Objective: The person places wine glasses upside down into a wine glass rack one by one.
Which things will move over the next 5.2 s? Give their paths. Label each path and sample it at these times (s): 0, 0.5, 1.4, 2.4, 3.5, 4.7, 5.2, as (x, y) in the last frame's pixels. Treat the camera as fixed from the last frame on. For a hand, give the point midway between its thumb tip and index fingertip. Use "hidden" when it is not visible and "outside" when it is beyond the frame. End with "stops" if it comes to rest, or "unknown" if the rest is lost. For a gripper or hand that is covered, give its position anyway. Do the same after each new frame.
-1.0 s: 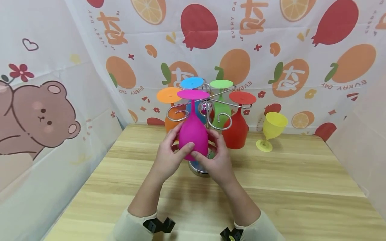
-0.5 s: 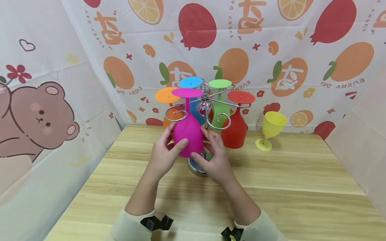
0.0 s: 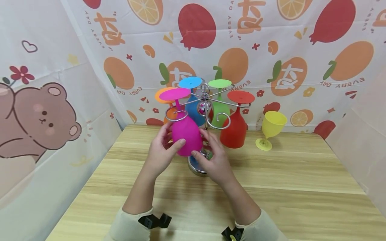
pink plastic wine glass: (186, 133) (185, 133) (186, 137) (185, 140) (184, 144) stops
left hand: (170, 130) (169, 133) (174, 135) (175, 139) (174, 140) (164, 135) (174, 137)
right hand: (185, 141) (185, 141) (185, 144) (182, 145) (180, 148) (183, 146) (210, 149)

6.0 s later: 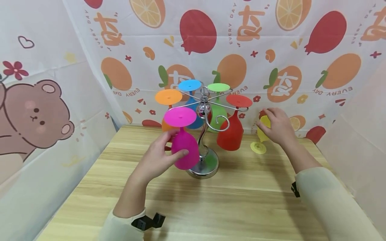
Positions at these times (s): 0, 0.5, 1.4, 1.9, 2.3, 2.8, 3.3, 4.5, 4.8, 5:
yellow plastic wine glass: (263, 131) (262, 133) (261, 133) (260, 135) (267, 143) (271, 147) (255, 151) (239, 153) (231, 157) (229, 156)
left hand: (174, 141) (174, 143) (174, 142) (172, 143) (171, 141) (165, 139) (162, 147) (210, 169) (212, 164) (211, 163)
right hand: (252, 117) (249, 118) (251, 120) (249, 124) (254, 129) (267, 131) (255, 136) (244, 138) (235, 143) (234, 144)

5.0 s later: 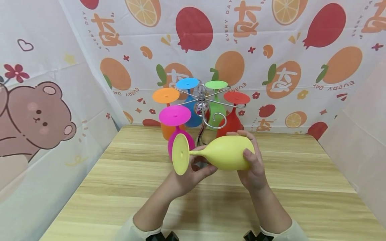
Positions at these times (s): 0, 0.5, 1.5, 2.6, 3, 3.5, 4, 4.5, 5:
yellow plastic wine glass: (223, 153) (221, 156) (218, 159) (224, 143) (222, 141) (221, 141) (218, 141) (218, 143) (218, 145)
left hand: (208, 160) (202, 159) (199, 152) (205, 148) (204, 145) (202, 143) (202, 144) stops
right hand: (230, 141) (223, 149) (212, 157) (224, 145) (222, 142) (221, 140) (221, 141) (219, 144) (217, 145)

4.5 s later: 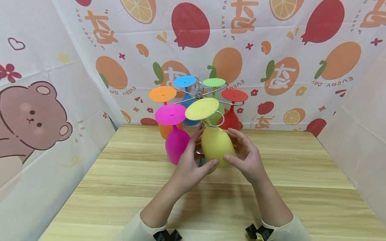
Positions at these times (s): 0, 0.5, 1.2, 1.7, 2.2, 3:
right hand: (217, 142) (215, 143) (210, 147) stops

